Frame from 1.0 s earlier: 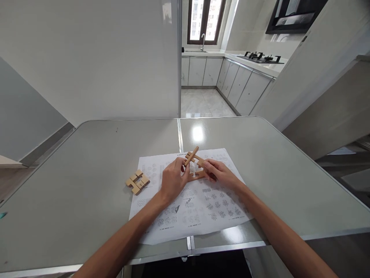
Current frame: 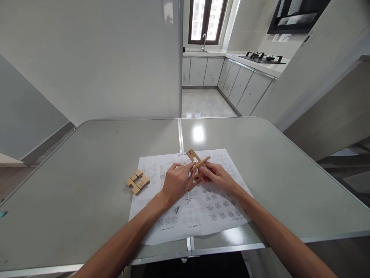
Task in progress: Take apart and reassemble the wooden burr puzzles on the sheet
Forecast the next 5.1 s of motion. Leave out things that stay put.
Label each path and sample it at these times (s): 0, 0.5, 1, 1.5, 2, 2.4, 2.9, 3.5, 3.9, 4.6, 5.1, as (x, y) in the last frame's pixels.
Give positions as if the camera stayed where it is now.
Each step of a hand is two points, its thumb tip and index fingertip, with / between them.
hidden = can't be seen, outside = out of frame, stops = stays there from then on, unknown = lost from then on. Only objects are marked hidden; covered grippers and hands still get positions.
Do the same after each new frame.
flat slotted brown wooden puzzle piece: (201, 164) (198, 164) (200, 164) (207, 165) (211, 182) (205, 167) (193, 162) (197, 168) (187, 158) (190, 160) (197, 163)
flat notched brown wooden puzzle piece: (195, 158) (193, 158) (193, 159) (200, 159) (198, 176) (192, 165) (188, 161) (192, 165) (183, 158) (185, 159) (189, 161)
flat notched brown wooden puzzle piece: (195, 183) (195, 183) (195, 183) (195, 183) (195, 183) (195, 183) (195, 183) (195, 183) (193, 182) (198, 175) (203, 158)
left hand: (194, 170)/(196, 167) (193, 170)/(196, 168) (194, 172)/(198, 169) (192, 171)/(192, 165) (203, 179)/(208, 171) (197, 168)/(199, 168) (187, 158)/(193, 162) (192, 162)/(196, 168) (182, 154)/(188, 160) (184, 156)/(190, 160) (190, 161)/(193, 167)
right hand: (200, 167)/(199, 176) (199, 168)/(199, 176) (202, 167)/(198, 174) (209, 165)/(212, 173) (205, 174)/(210, 185) (205, 167)/(206, 182) (204, 165)/(202, 160) (202, 167)/(197, 166) (196, 177)/(195, 170) (197, 178)/(199, 177) (207, 161)/(200, 158)

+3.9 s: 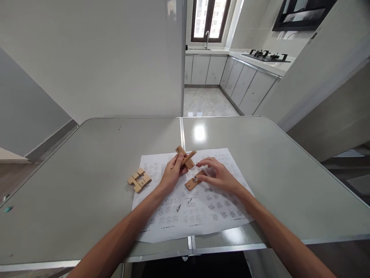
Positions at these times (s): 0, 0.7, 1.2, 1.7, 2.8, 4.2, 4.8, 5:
flat slotted brown wooden puzzle piece: (189, 157) (192, 159) (199, 161) (201, 161) (195, 165) (198, 162) (194, 165) (194, 165)
flat notched brown wooden puzzle piece: (185, 157) (187, 157) (191, 159) (193, 163) (199, 166) (197, 160) stops
flat notched brown wooden puzzle piece: (195, 181) (200, 174) (205, 157) (208, 157) stops
left hand: (184, 153)/(190, 158) (186, 155)/(192, 159) (191, 160)/(195, 166) (196, 165)/(201, 161) (197, 171)/(204, 169) (192, 171)/(192, 163) (199, 170)/(195, 149) (199, 169)/(196, 150)
right hand: (198, 176)/(197, 169) (198, 176)/(201, 176) (209, 160)/(202, 157) (212, 162)/(200, 154) (213, 166)/(204, 160) (211, 164)/(207, 165) (211, 165)/(208, 169) (211, 165)/(208, 170)

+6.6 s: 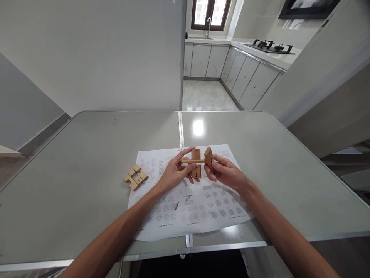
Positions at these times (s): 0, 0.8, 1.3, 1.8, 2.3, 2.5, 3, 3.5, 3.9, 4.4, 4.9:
flat slotted brown wooden puzzle piece: (193, 161) (190, 165) (188, 160) (193, 163) (199, 155) (199, 155) (200, 157) (200, 160) (204, 149) (225, 146) (226, 146)
flat notched brown wooden puzzle piece: (196, 164) (195, 171) (193, 167) (195, 168) (199, 154) (198, 155) (199, 156) (199, 158) (206, 148) (223, 143) (224, 146)
flat notched brown wooden puzzle piece: (209, 159) (201, 161) (198, 160) (195, 160) (197, 153) (197, 153) (198, 154) (197, 158) (203, 147) (223, 147) (224, 147)
left hand: (198, 164)/(196, 147) (193, 161)/(201, 152) (194, 161)/(200, 158) (196, 165)/(197, 151) (196, 162)/(191, 148) (193, 159)/(189, 150) (193, 160)/(187, 153) (195, 162)/(191, 155) (191, 156)/(189, 152) (191, 159)/(191, 155) (153, 170)/(147, 160)
right hand: (212, 162)/(204, 162) (207, 165)/(200, 158) (203, 162)/(199, 168) (201, 162)/(195, 166) (204, 159)/(199, 161) (204, 159)/(199, 161) (204, 159)/(200, 163) (204, 163)/(200, 168) (211, 155)/(208, 160) (222, 146)/(223, 147) (201, 164)/(200, 164)

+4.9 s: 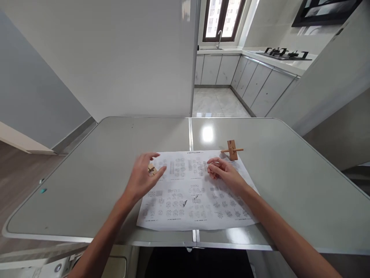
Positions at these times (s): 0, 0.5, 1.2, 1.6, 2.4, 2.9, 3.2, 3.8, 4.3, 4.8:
pale notched wooden block: (151, 176) (155, 175) (199, 175) (191, 169) (197, 169) (193, 167) (190, 164) (193, 171) (191, 170) (190, 173)
pale notched wooden block: (155, 173) (160, 173) (203, 175) stops
pale notched wooden block: (153, 170) (164, 169) (210, 175) (209, 172) (211, 164) (212, 163) (211, 162) (211, 178) (210, 164) (212, 164)
left hand: (166, 167)/(161, 158) (168, 177)/(161, 162) (206, 189)/(203, 166) (196, 179)/(195, 162) (202, 181)/(200, 161) (200, 177)/(196, 159) (199, 173)/(194, 157) (203, 179)/(200, 162) (200, 181)/(196, 162) (197, 186)/(195, 165)
right hand: (209, 164)/(208, 165) (209, 167)/(208, 168) (205, 174)/(204, 163) (206, 184)/(205, 167) (208, 176)/(209, 161) (208, 174)/(210, 156) (208, 175)/(207, 154) (223, 196)/(200, 167) (207, 172)/(209, 155) (208, 170)/(209, 156)

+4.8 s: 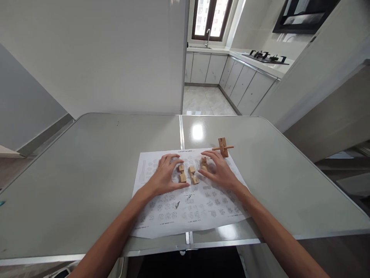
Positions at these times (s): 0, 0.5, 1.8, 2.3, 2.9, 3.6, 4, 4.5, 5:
pale notched wooden block: (182, 174) (183, 168) (182, 164) (190, 170) (190, 176) (195, 180) stops
pale notched wooden block: (193, 175) (197, 165) (211, 156) (205, 167) (196, 177) (194, 180) (194, 181) (194, 179) (191, 176)
left hand: (189, 187)/(187, 165) (188, 179)/(185, 159) (183, 163)/(184, 162) (187, 167)/(191, 166) (190, 172)/(195, 167) (192, 176)/(196, 168) (192, 176)/(196, 169) (194, 173)/(193, 170) (201, 191)/(194, 172)
right hand: (200, 170)/(200, 155) (197, 174)/(197, 171) (215, 153)/(207, 154) (207, 166)/(200, 167) (199, 176)/(198, 170) (197, 177)/(195, 173) (197, 176)/(196, 174) (197, 173)/(199, 173) (196, 170)/(200, 172)

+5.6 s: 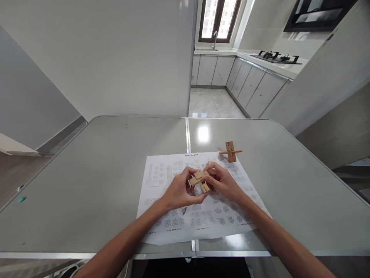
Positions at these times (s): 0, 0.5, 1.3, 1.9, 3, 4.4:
pale notched wooden block: (202, 182) (190, 166) (188, 165) (202, 178) (203, 179) (212, 157)
pale notched wooden block: (197, 180) (187, 165) (185, 164) (199, 174) (201, 176) (213, 156)
pale notched wooden block: (212, 167) (212, 167) (209, 170) (208, 179) (205, 179) (214, 158)
left hand: (206, 196)/(200, 177) (196, 175)/(188, 163) (194, 174)/(187, 160) (201, 191)/(203, 167) (203, 190)/(206, 166) (195, 169)/(193, 162)
right hand: (203, 175)/(206, 175) (219, 159)/(218, 163) (206, 177)/(207, 164) (208, 177)/(201, 169) (209, 173)/(201, 171) (217, 157)/(216, 166)

